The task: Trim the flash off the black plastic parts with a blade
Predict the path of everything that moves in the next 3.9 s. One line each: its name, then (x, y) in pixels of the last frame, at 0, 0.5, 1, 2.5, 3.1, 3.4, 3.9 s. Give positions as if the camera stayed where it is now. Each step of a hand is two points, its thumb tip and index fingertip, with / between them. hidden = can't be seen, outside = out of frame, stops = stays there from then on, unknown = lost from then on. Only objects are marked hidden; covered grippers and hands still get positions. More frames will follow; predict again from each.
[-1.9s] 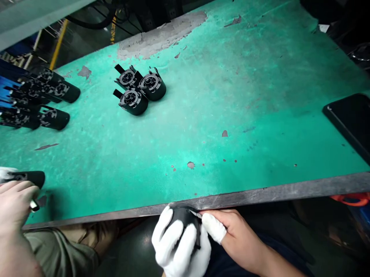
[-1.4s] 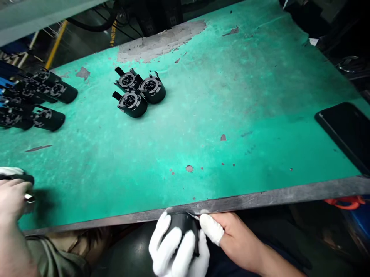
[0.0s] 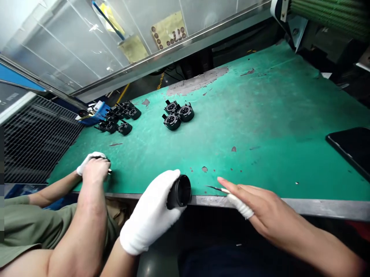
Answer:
trimming blade: (221, 190) (200, 175) (215, 176) hidden hidden (203, 179) (202, 177)
round black plastic part: (179, 192) (172, 182) (169, 182) (183, 186) (184, 182) (187, 177) (181, 178)
left hand: (181, 199)/(181, 175) (180, 192)/(170, 167) (181, 191)/(164, 163) (183, 192)/(187, 170) (187, 194)/(185, 174) (185, 190)/(189, 170) (183, 187)/(183, 164)
right hand: (248, 205)/(221, 180) (223, 185)/(202, 174) (240, 189)/(216, 176) (208, 180)/(193, 177) (211, 185)/(196, 176) (209, 184)/(196, 179) (219, 180)/(201, 173)

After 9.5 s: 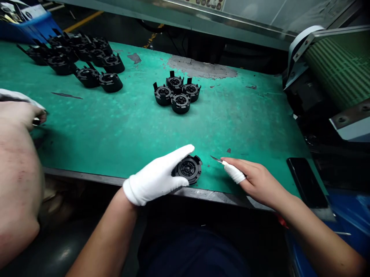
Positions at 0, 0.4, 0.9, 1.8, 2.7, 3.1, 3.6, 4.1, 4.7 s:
trimming blade: (221, 162) (202, 169) (234, 139) (207, 178) (205, 178) (205, 177) (205, 178) (214, 178) (205, 179)
round black plastic part: (188, 169) (183, 170) (182, 171) (191, 181) (193, 178) (194, 176) (194, 178) (197, 177) (197, 175)
left hand: (186, 181)/(193, 149) (195, 183)/(177, 149) (194, 182)/(179, 154) (208, 199)/(190, 157) (209, 189)/(192, 159) (209, 189)/(191, 159) (208, 187)/(191, 159) (207, 207)/(203, 152) (209, 187)/(193, 156)
right hand: (236, 173)/(222, 162) (216, 176)/(204, 167) (247, 150)/(237, 142) (223, 185)/(209, 178) (227, 185)/(211, 177) (227, 186)/(210, 178) (225, 188)/(213, 176) (226, 185)/(214, 180) (217, 184)/(206, 179)

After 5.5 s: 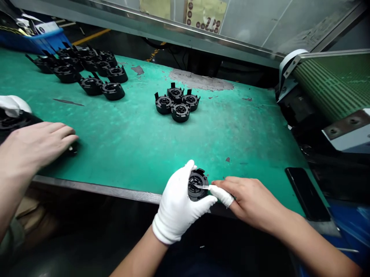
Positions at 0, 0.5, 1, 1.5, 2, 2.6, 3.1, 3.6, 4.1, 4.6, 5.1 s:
trimming blade: (207, 187) (214, 182) (208, 189) (213, 187) (213, 186) (213, 181) (213, 178) (218, 188) (216, 188) (221, 181) (217, 196)
left hand: (212, 198)/(191, 163) (215, 202)/(192, 164) (213, 197)/(193, 164) (215, 202)/(198, 166) (217, 204)/(199, 166) (215, 202)/(199, 169) (215, 200)/(202, 168) (215, 201)/(200, 168) (216, 201)/(197, 168) (211, 202)/(189, 164) (214, 208)/(199, 169)
right hand: (223, 195)/(214, 191) (225, 193)/(217, 193) (227, 200)/(222, 206) (229, 198)/(226, 201) (234, 197)/(228, 198) (232, 189)/(216, 182) (232, 181)/(216, 176) (239, 197)/(220, 190) (226, 204)/(213, 193) (237, 192)/(221, 182) (239, 213)/(220, 197)

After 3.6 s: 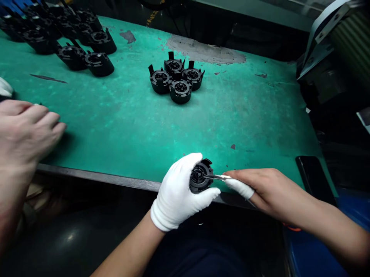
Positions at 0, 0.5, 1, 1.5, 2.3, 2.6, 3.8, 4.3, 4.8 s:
trimming blade: (220, 177) (217, 178) (224, 171) (218, 185) (227, 168) (225, 169) (225, 184) (221, 174) (218, 171)
round black plastic part: (201, 176) (201, 175) (204, 176) (203, 177) (209, 171) (208, 170) (209, 172) stops
left hand: (216, 191)/(201, 156) (217, 191)/(197, 156) (212, 193)/(188, 152) (215, 198)/(199, 157) (218, 187)/(196, 146) (218, 185)/(200, 148) (223, 185)/(205, 156) (220, 185)/(207, 165) (222, 185)/(207, 164)
right hand: (242, 188)/(222, 179) (227, 195)/(214, 182) (241, 183)/(224, 171) (241, 203)/(221, 187) (242, 179)/(227, 171) (241, 181)/(226, 173) (239, 197)/(224, 184) (237, 183)/(225, 172) (237, 179)/(223, 167)

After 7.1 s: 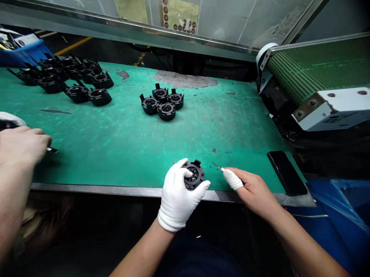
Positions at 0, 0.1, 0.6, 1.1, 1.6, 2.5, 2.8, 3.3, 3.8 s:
trimming blade: (221, 168) (220, 168) (209, 176) (207, 175) (211, 181) (208, 184) (207, 187) (224, 167) (199, 177)
round black plastic part: (193, 175) (194, 176) (191, 172) (191, 173) (194, 176) (195, 177) (195, 177) (192, 175) (184, 177)
left hand: (205, 182)/(192, 171) (204, 181)/(191, 165) (196, 185)/(192, 152) (195, 184)/(194, 152) (208, 191)/(190, 159) (209, 190)/(192, 161) (210, 191)/(193, 161) (189, 181)/(191, 151) (194, 187)/(177, 157)
right hand: (228, 176)/(220, 172) (229, 177)/(220, 171) (219, 176)/(210, 174) (220, 176)/(209, 171) (228, 188)/(214, 183) (227, 194)/(209, 186) (229, 195)/(210, 190) (240, 181)/(226, 172) (211, 178)/(202, 175)

